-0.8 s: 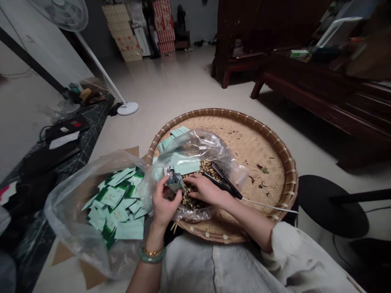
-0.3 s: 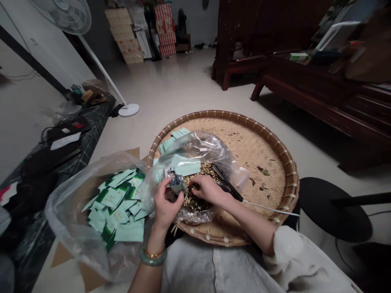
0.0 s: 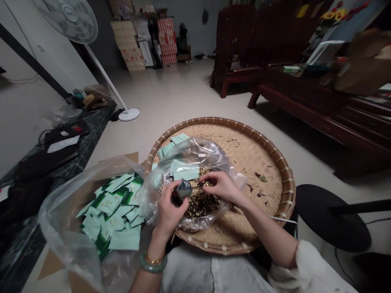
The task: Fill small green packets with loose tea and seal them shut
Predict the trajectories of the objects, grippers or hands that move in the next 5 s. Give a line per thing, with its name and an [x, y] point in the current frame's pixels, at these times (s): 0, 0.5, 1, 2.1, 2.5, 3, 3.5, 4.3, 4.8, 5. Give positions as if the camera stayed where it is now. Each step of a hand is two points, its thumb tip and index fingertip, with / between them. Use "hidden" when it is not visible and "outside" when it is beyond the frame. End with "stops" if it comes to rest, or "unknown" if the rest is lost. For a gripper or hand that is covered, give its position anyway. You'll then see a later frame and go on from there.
small green tea packet: [183, 191] [190, 194] [190, 195] [187, 196] [186, 195] [191, 194] [189, 199] [198, 191] [198, 201] [198, 202]
left hand: [183, 196]/[181, 182] [189, 198]/[190, 188] [194, 197]/[191, 187] [192, 196]/[189, 187] [194, 195]/[185, 185] [193, 200]/[188, 180] [193, 203]/[188, 195] [198, 209]/[197, 197] [199, 198]/[198, 197] [196, 195]/[197, 193]
right hand: [203, 188]/[198, 183] [206, 190]/[198, 190] [201, 188]/[197, 189] [196, 194]/[188, 188] [197, 197]/[183, 185] [203, 191]/[198, 193] [218, 187]/[211, 189] [209, 182]/[215, 193] [199, 197]/[207, 204] [199, 197]/[205, 204]

